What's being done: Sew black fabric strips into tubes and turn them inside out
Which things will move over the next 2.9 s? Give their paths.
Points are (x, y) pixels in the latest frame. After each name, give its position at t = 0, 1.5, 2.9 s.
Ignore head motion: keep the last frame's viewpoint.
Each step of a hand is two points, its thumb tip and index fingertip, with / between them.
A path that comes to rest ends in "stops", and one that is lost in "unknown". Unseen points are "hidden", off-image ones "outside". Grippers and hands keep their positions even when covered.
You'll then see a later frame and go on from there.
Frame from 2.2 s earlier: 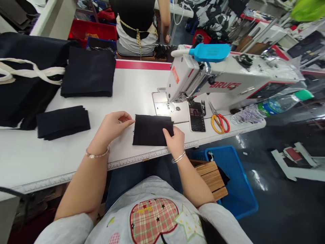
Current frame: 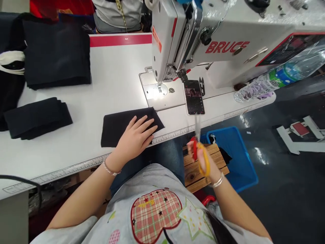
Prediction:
scissors with red and yellow handles: (199, 147) (171, 160) (175, 157)
left hand: (152, 136)/(158, 127) (151, 137)/(156, 129) (144, 140)/(152, 135)
right hand: (194, 146)/(187, 148) (170, 156)/(173, 166) (176, 153)/(174, 165)

